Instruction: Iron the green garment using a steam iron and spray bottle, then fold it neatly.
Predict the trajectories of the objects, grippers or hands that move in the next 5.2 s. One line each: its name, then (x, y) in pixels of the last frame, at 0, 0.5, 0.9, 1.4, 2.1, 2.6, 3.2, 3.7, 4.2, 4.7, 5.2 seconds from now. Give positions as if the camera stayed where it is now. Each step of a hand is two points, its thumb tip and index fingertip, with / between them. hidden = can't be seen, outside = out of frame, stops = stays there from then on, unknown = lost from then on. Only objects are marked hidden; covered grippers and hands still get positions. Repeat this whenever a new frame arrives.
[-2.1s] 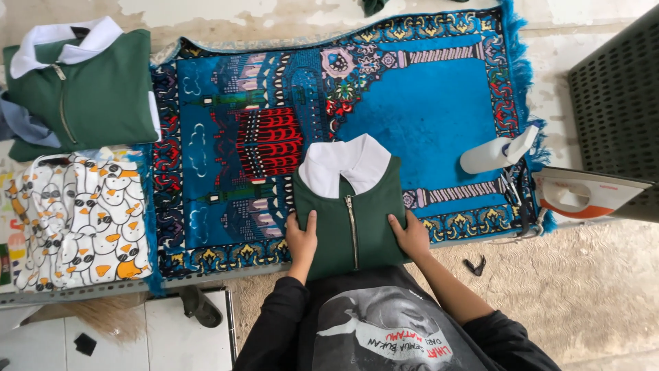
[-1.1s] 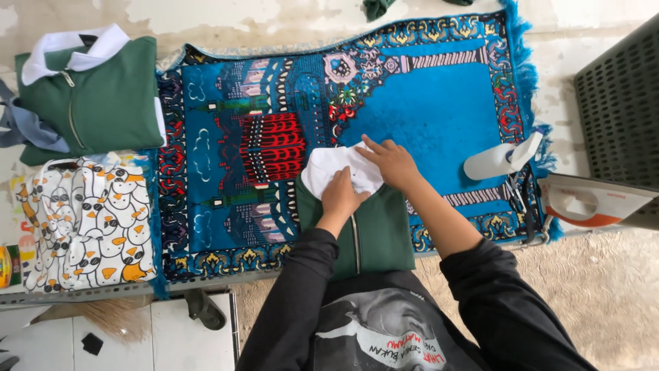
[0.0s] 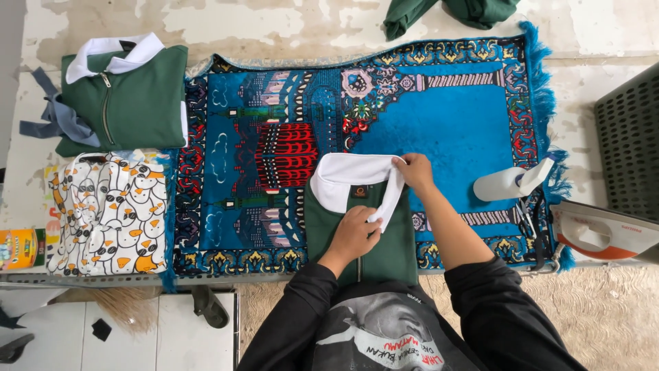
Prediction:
left hand: (379, 227)/(382, 224) (376, 193)/(372, 169) (371, 187)/(364, 175) (317, 178)/(314, 178) (309, 184)/(299, 190) (310, 199)/(305, 193) (332, 210)/(335, 193) (345, 202)/(336, 203) (389, 212)/(375, 194) (380, 217)/(376, 209) (345, 209)/(346, 206)
right hand: (392, 158)/(397, 163) (385, 161)/(382, 159) (375, 189)/(380, 168) (385, 176)/(382, 162) (376, 165)/(375, 166) (322, 226)/(322, 199) (373, 205)/(362, 199) (381, 201)/(379, 190) (422, 178)/(406, 161) (401, 166)/(401, 166) (367, 211)/(368, 203)

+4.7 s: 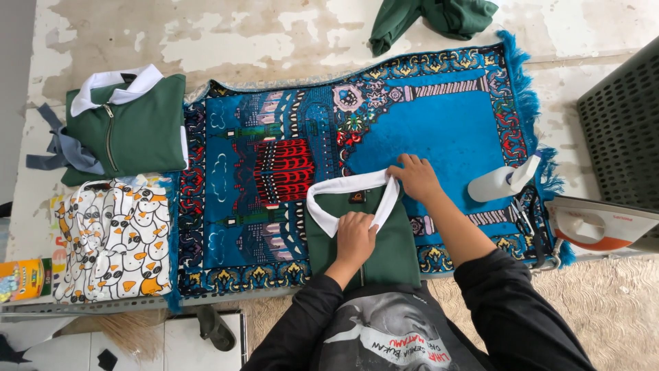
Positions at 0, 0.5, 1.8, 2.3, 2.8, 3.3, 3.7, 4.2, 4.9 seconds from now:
folded green zip shirt with white collar: (360, 229) (359, 235) (364, 228) (364, 216) (365, 217) (369, 215) (369, 213) (379, 207) (379, 210)
left hand: (377, 226)/(373, 218) (343, 220)/(343, 217) (324, 227)/(315, 219) (322, 267)/(303, 252) (311, 232)/(309, 233) (323, 249)/(305, 236) (319, 244)/(313, 233) (343, 255)/(337, 236) (350, 264)/(341, 253)
right hand: (395, 175)/(394, 175) (364, 220)/(364, 212) (411, 218)/(411, 225) (385, 198)/(385, 189) (351, 228)/(352, 224) (407, 249)/(425, 241) (411, 224)/(415, 233) (433, 215)/(436, 207) (413, 245)/(415, 243)

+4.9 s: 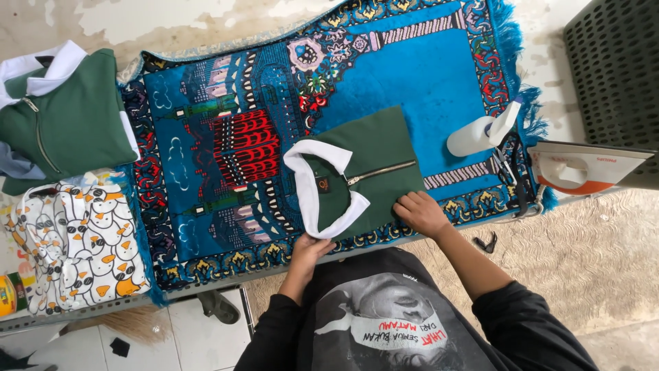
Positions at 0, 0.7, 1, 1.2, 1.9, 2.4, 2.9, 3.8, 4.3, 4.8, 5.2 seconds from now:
white spray bottle: (482, 133) (482, 133) (475, 137) (454, 193) (401, 270) (406, 285) (417, 234) (421, 244) (492, 144) (493, 119) (493, 119)
left hand: (332, 238)/(323, 226) (341, 230)/(333, 221) (336, 225)/(330, 225) (352, 230)/(336, 210) (348, 225)/(345, 211) (324, 239)/(329, 223) (324, 221)/(325, 206) (294, 161)/(298, 145) (354, 210)/(339, 196) (347, 213)/(337, 208) (345, 214)/(338, 212)
right hand: (395, 211)/(397, 208) (468, 142)/(526, 129) (470, 117)/(487, 108) (440, 184)/(462, 161) (386, 273)/(395, 262) (395, 287)/(401, 273) (403, 227)/(407, 219) (401, 237)/(412, 227) (485, 124)/(513, 112) (494, 156)/(547, 145) (566, 177)/(593, 178)

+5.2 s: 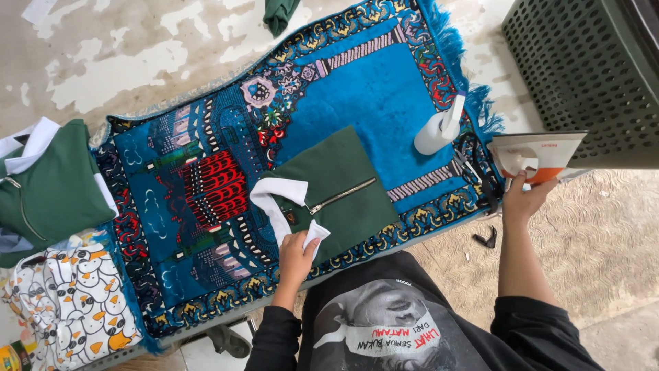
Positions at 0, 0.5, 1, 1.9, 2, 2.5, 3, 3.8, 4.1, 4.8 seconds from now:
white and orange iron: (533, 157) (436, 224) (355, 233) (364, 214) (380, 204) (349, 235) (382, 207) (357, 225) (347, 239) (370, 232)
right hand: (525, 170)/(552, 168) (448, 241)/(456, 236) (359, 252)/(373, 240) (367, 227)/(381, 219) (385, 212)/(397, 208) (354, 253)/(365, 242) (384, 213)/(396, 208) (356, 237)/(369, 230) (352, 254)/(364, 245) (376, 251)/(382, 234)

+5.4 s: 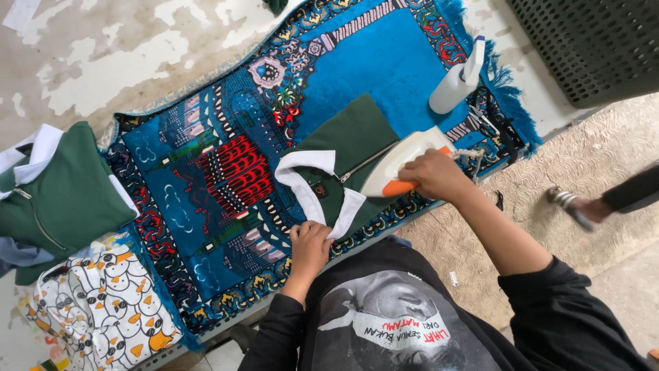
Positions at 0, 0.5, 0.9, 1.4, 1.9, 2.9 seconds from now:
white and orange iron: (407, 165) (379, 211) (397, 187) (406, 185) (422, 163) (337, 140)
left hand: (331, 239)/(330, 231) (326, 239)/(326, 236) (323, 241)/(326, 234) (318, 242)/(324, 234) (312, 240)/(324, 234) (279, 178)/(276, 166)
right hand: (416, 182)/(402, 177) (381, 229)/(378, 230) (400, 200)/(393, 201) (410, 195)/(406, 197) (438, 165)/(436, 155) (341, 134)/(323, 124)

